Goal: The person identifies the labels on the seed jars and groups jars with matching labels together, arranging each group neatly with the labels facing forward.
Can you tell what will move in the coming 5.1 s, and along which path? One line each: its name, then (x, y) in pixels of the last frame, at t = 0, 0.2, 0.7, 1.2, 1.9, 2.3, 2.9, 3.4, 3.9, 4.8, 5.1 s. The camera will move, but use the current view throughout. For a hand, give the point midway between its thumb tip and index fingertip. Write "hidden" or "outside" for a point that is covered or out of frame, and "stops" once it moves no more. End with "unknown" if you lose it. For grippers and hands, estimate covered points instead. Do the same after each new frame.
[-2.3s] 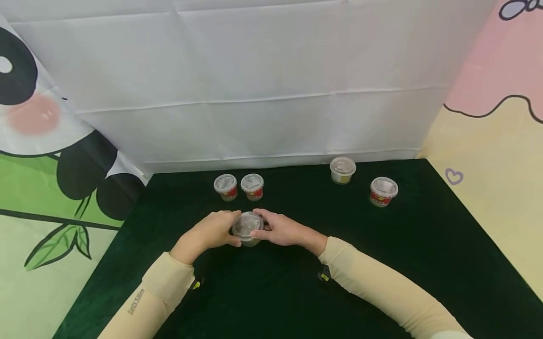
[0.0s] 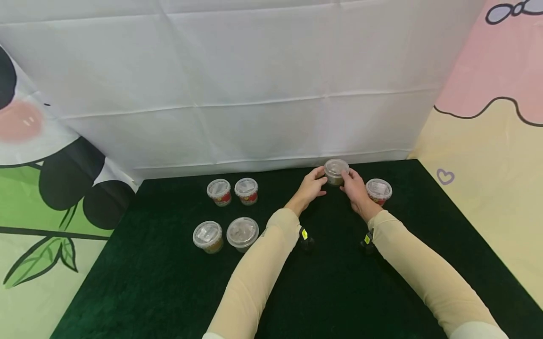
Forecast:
clear seed jar with yellow label: (336, 171) (336, 171) (326, 164) (317, 158) (296, 165) (291, 177) (289, 193) (289, 194) (288, 195) (290, 199) (291, 199)
left hand: (317, 171) (317, 171) (306, 161) (299, 157) (276, 160) (269, 171) (268, 187) (269, 188) (268, 188) (272, 193) (271, 193)
right hand: (337, 168) (335, 168) (327, 161) (318, 156) (300, 160) (298, 167) (292, 189) stops

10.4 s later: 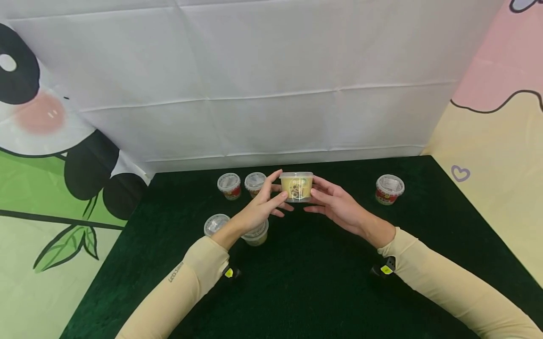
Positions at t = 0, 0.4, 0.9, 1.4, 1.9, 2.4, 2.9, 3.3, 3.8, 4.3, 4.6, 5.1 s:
clear seed jar with yellow label: (297, 186) (296, 186) (295, 190) (295, 199) (290, 214) (288, 227) stops
left hand: (276, 180) (276, 180) (276, 182) (275, 192) (274, 209) (274, 225) (273, 233) (274, 233) (273, 233) (305, 225) (350, 223) (370, 198)
right hand: (302, 183) (303, 181) (303, 182) (300, 189) (291, 207) (286, 222) (284, 226) (284, 225) (284, 225) (316, 206) (366, 183) (393, 177)

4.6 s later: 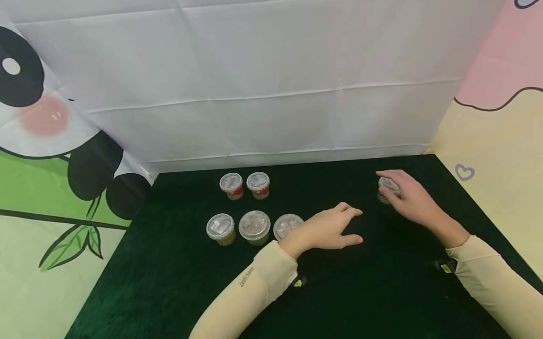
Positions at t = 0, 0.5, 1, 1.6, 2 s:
clear seed jar with red label: (389, 190) (389, 190) (391, 188) (385, 185) (366, 173)
left hand: (353, 224) (373, 198) (381, 196) (377, 188) (353, 176)
right hand: (369, 182) (396, 176) (392, 178) (388, 176) (371, 171)

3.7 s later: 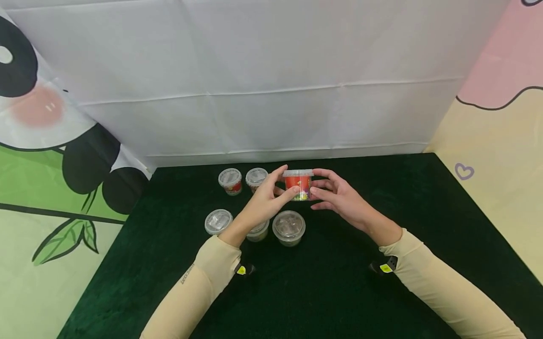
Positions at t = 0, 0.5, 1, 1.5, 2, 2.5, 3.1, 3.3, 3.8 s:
clear seed jar with red label: (298, 185) (302, 185) (303, 185) (302, 186) (301, 185) (302, 187) (302, 183) (301, 178) (294, 172)
left hand: (284, 176) (287, 175) (287, 175) (287, 176) (285, 175) (284, 176) (284, 174) (285, 168) (280, 164)
right hand: (305, 179) (305, 177) (306, 175) (302, 180) (303, 179) (303, 180) (303, 174) (303, 166) (293, 161)

